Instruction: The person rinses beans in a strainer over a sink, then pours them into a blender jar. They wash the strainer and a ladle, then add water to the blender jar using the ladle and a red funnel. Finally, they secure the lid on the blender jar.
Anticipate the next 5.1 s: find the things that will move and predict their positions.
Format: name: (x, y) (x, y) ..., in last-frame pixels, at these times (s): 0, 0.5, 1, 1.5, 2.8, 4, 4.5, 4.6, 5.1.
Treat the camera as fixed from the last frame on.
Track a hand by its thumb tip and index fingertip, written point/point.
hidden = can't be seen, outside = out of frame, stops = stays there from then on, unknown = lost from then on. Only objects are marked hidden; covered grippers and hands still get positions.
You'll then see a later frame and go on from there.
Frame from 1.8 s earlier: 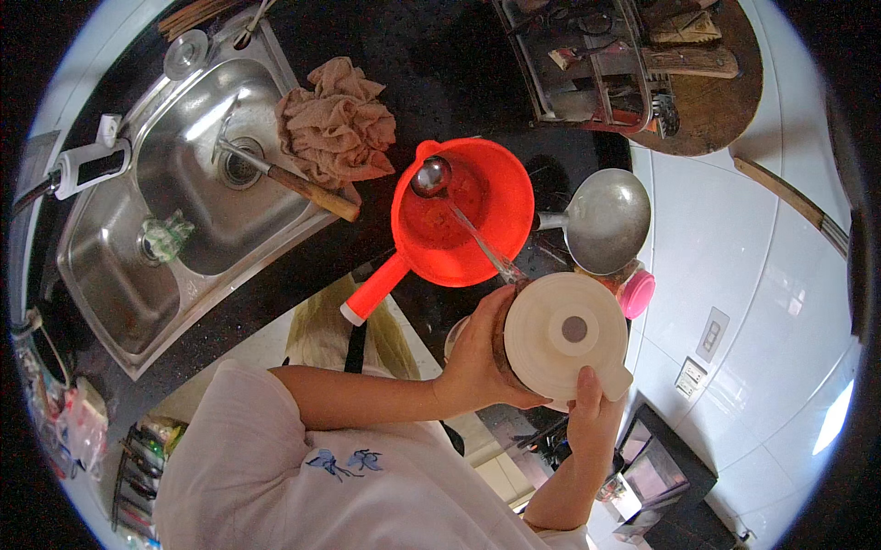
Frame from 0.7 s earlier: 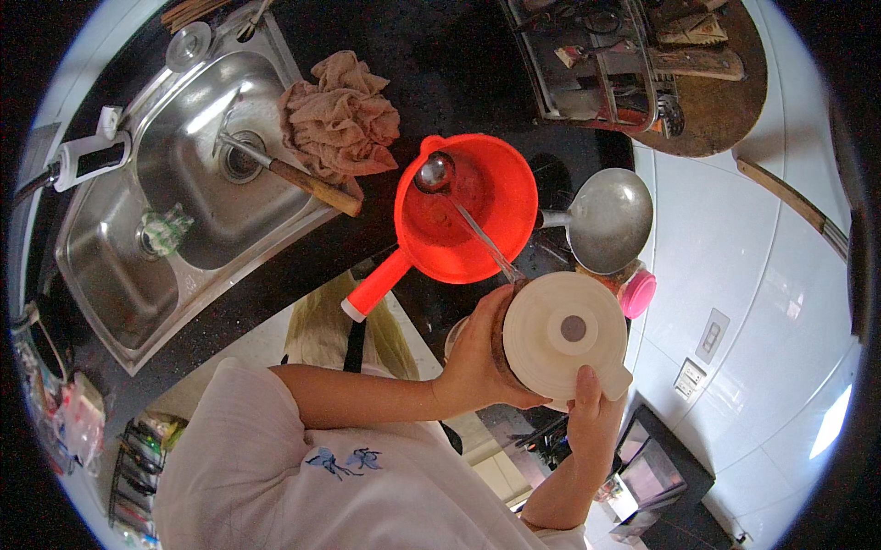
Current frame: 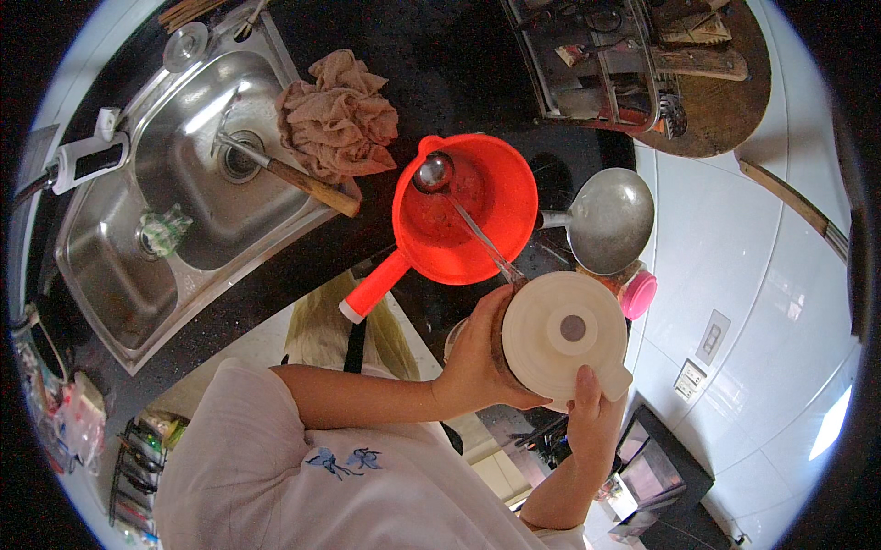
blender with clear jar of beans: (501, 344) (499, 344) (494, 345) (493, 343) (595, 407) (587, 399) stops
cream blender lid: (566, 335) (564, 337) (560, 340) (560, 339) (616, 426) (643, 425) (624, 451) (619, 452) (610, 455)
left hand: (545, 398)/(512, 289) (544, 398)/(511, 290) (543, 401)/(510, 293) (542, 401)/(510, 291) (586, 444)/(624, 399) (653, 435)/(657, 407) (612, 466)/(640, 446) (603, 461)/(634, 452) (600, 458)/(636, 457)
right hand: (585, 361)/(579, 357) (583, 363)/(578, 360) (578, 367)/(573, 360) (575, 370)/(576, 353) (612, 446)/(623, 424) (574, 451)/(578, 431) (572, 446)/(578, 436) (572, 446)/(579, 436) (557, 452)/(567, 440)

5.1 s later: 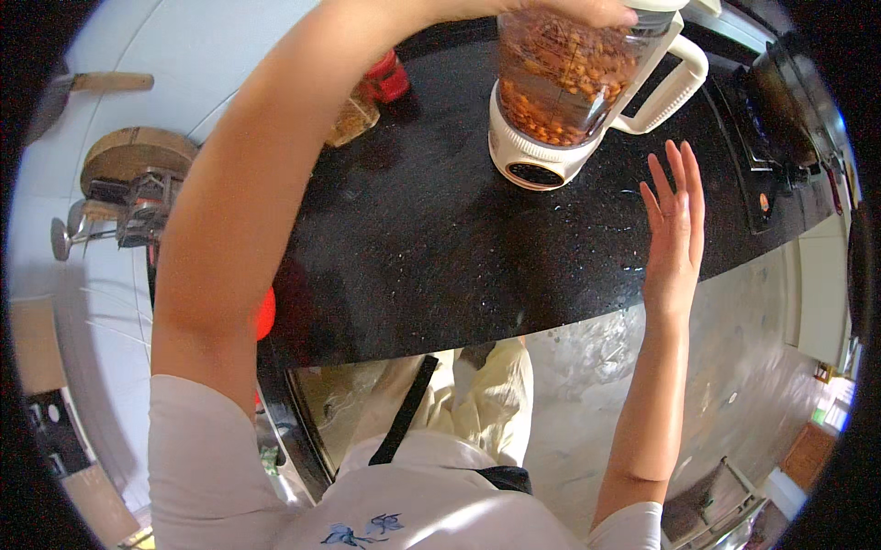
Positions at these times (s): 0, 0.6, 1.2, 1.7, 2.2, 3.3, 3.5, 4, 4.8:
cream blender lid: (647, 8) (413, 355) (410, 259) (377, 243) hidden (391, 233) (334, 222) (350, 232) (786, 95)
red plastic scoop with handle: (263, 311) (263, 311) (249, 299) (236, 322) (253, 266) (263, 312) (262, 299) (214, 280) (214, 280)
steel ladle: (226, 307) (226, 307) (258, 296) (243, 312) (268, 277) (272, 308) (274, 290) (234, 283) (234, 283)
left hand: (655, 49)/outside (354, 311)/(420, 295) (266, 348)/(281, 352) (258, 378)/(273, 386) (265, 381)/(280, 375) (273, 362)/(294, 374) (274, 345)/(296, 355) (210, 334)/(254, 297) unknown
right hand: (692, 193)/(691, 147) (475, 324)/(474, 281) (424, 230)/(435, 228) (389, 240)/(392, 201) (314, 271)/(313, 247) (407, 251)/(430, 233) (352, 248)/(391, 208) (423, 275)/(485, 153) unknown

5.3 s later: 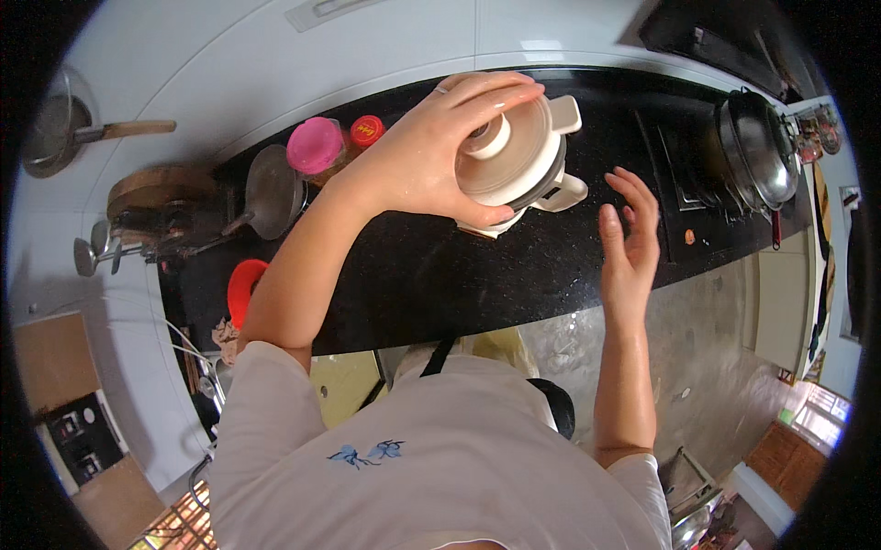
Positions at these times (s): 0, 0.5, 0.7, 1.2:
left hand: (492, 203)/(539, 92) (482, 190)/(552, 121) (479, 188)/(552, 124) unknown
right hand: (606, 208)/(613, 182) (587, 185)/(589, 158) (590, 178)/(580, 160) (595, 163)/(565, 164)

